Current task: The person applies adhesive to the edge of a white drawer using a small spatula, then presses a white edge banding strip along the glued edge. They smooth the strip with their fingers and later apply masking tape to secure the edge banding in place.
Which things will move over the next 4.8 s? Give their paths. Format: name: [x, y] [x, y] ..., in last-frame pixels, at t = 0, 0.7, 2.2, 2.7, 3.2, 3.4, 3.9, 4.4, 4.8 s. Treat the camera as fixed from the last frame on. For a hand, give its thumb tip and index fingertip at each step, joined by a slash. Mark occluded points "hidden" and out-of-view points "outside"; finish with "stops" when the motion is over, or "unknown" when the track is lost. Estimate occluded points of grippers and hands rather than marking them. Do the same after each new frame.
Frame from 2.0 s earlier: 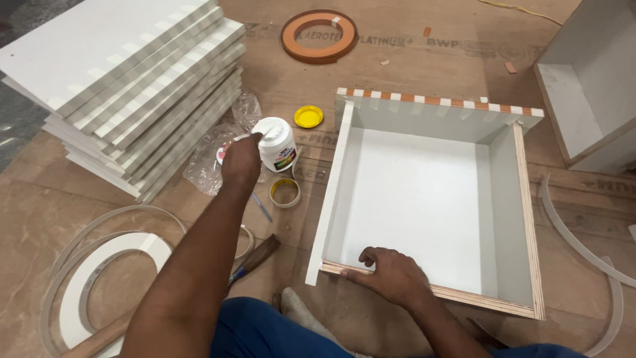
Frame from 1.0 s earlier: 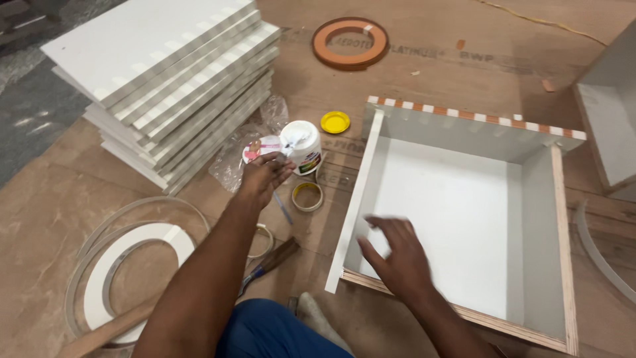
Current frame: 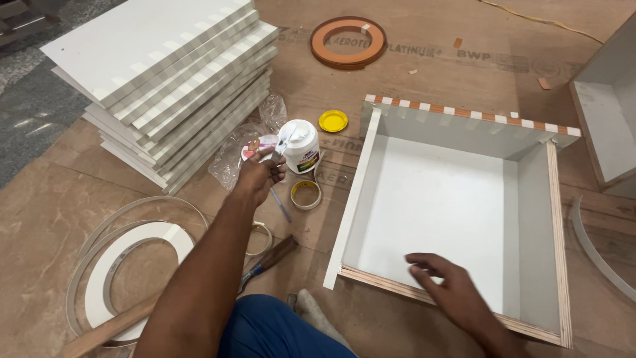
small glue spatula: [285, 140] [426, 117] [545, 136] [546, 143] [547, 141] [556, 164] [534, 161] [561, 185] [535, 190]
left hand: [275, 162]/[274, 151] [413, 142]/[415, 138] [523, 136]/[529, 134] [529, 149]/[537, 141] [527, 139]/[534, 137] [534, 159]/[542, 156] [517, 161]/[527, 155] [537, 177]/[543, 174] [515, 192]/[522, 184]
right hand: [411, 267]/[407, 256] [538, 247]/[574, 233] [527, 243]/[561, 234] [529, 245]/[560, 234] [535, 241]/[560, 233] [557, 237]/[565, 233] [612, 238]/[598, 232] [631, 241]/[605, 234] [635, 241]/[605, 236]

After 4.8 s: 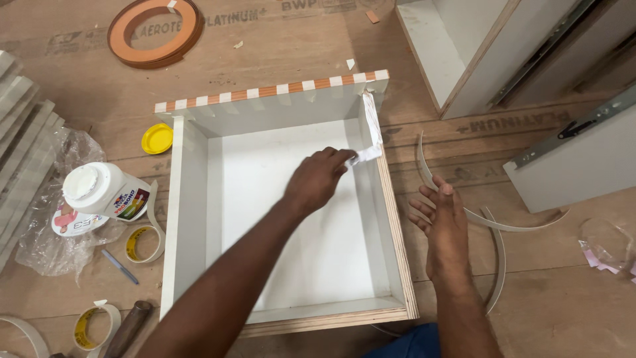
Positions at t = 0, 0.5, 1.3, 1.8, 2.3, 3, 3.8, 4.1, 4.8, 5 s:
small glue spatula: [364, 156] [364, 127] [376, 186] [399, 216] [385, 217] [395, 224] [403, 251] [406, 255] [397, 258] [383, 279]
left hand: [345, 165]/[352, 153] [341, 132]/[351, 127] [350, 191]/[360, 180] [371, 218]/[381, 207] [360, 219]/[368, 210] [374, 239]/[382, 226] [379, 261]/[387, 247] [385, 272]/[393, 253] [379, 266]/[383, 263] [359, 276]/[365, 271]
right hand: [446, 185]/[435, 179] [451, 185]/[436, 179] [464, 186]/[424, 180] [499, 192]/[451, 181] [481, 186]/[432, 182] [479, 186]/[425, 184] [490, 186]/[431, 184] [503, 188]/[442, 182] stops

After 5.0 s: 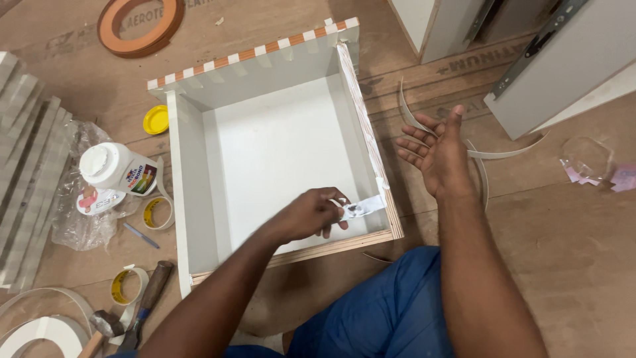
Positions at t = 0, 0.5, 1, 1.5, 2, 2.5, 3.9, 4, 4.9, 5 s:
small glue spatula: [363, 208] [365, 178] [368, 171] [364, 167] [379, 217] [396, 216] [379, 228] [381, 237] [337, 49] [337, 47]
left hand: [340, 207]/[346, 204] [342, 190]/[348, 181] [347, 186]/[348, 177] [344, 186]/[344, 179] [353, 227]/[356, 219] [356, 223]/[369, 214] [354, 231]/[359, 225] [356, 236]/[361, 230] [322, 65]/[320, 59] [321, 63]/[322, 55]
right hand: [462, 110]/[415, 118] [462, 108]/[413, 121] [461, 109]/[414, 123] [463, 110]/[416, 124] [465, 108]/[417, 121] [467, 107]/[419, 121] [469, 109]/[421, 122] [470, 108]/[422, 122] [440, 103]/[401, 122] [436, 100]/[398, 120]

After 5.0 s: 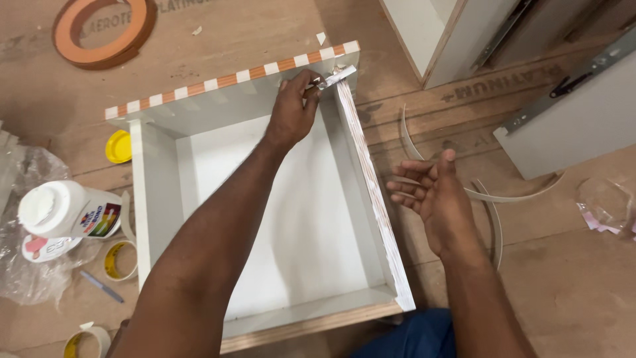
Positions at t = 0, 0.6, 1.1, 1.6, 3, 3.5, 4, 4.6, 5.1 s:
left hand: [318, 93]/[319, 84] [307, 88]/[314, 79] [309, 91]/[317, 80] [309, 86]/[316, 76] [312, 79]/[322, 73] [308, 82]/[318, 72] [305, 85]/[316, 75] stops

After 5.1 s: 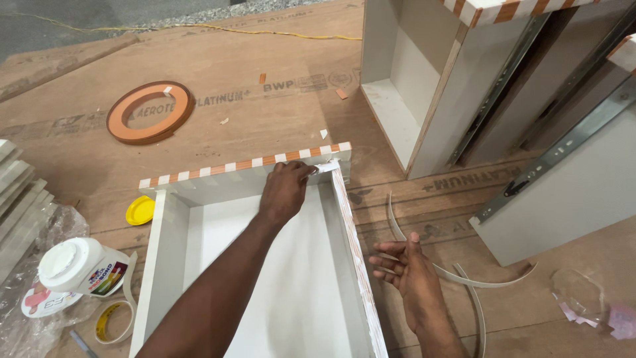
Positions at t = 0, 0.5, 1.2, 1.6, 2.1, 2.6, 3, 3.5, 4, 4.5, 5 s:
small glue spatula: [326, 167] [319, 174] [329, 184] [325, 212] [328, 176] [326, 165] [326, 170] [325, 196] [328, 192] [333, 193] [334, 196]
left hand: [303, 177]/[314, 168] [312, 186]/[314, 178] [320, 203]/[319, 193] [305, 220]/[312, 213] [308, 178]/[315, 172] [309, 174]/[314, 169] [308, 179]/[318, 174] [308, 202]/[315, 195] [304, 199]/[317, 193] [313, 209]/[325, 199] [310, 202]/[322, 197]
right hand: [417, 235]/[383, 249] [418, 235]/[384, 250] [420, 234]/[388, 247] [421, 234]/[389, 247] [422, 234]/[391, 248] [421, 235]/[390, 249] [419, 234]/[389, 249] [418, 234]/[387, 248] [423, 234]/[390, 247] [428, 235]/[396, 247] [431, 233]/[398, 244]

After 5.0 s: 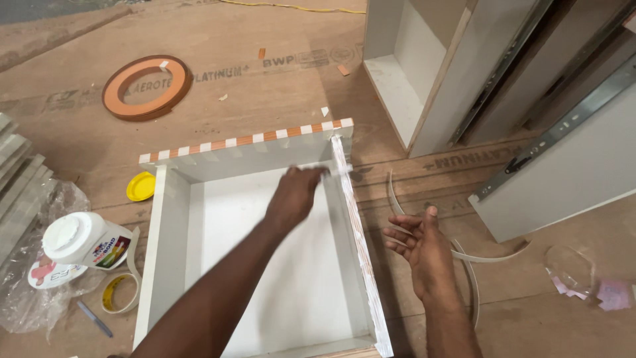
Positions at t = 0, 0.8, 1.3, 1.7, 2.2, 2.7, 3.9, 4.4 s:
small glue spatula: [338, 171] [334, 216] [362, 288] [362, 273] [376, 300] [355, 262] [60, 235] [66, 238]
left hand: [314, 177]/[326, 172] [308, 227]/[319, 217] [331, 285]/[343, 280] [330, 275]/[346, 265] [335, 297]/[355, 288] [333, 283]/[345, 275] [64, 260]/[49, 239] [59, 248]/[55, 246]
right hand: [435, 208]/[402, 219] [438, 208]/[403, 219] [440, 209]/[406, 219] [442, 212]/[407, 221] [444, 213]/[408, 222] [439, 215]/[405, 225] [408, 233]/[389, 244] [412, 235]/[393, 243]

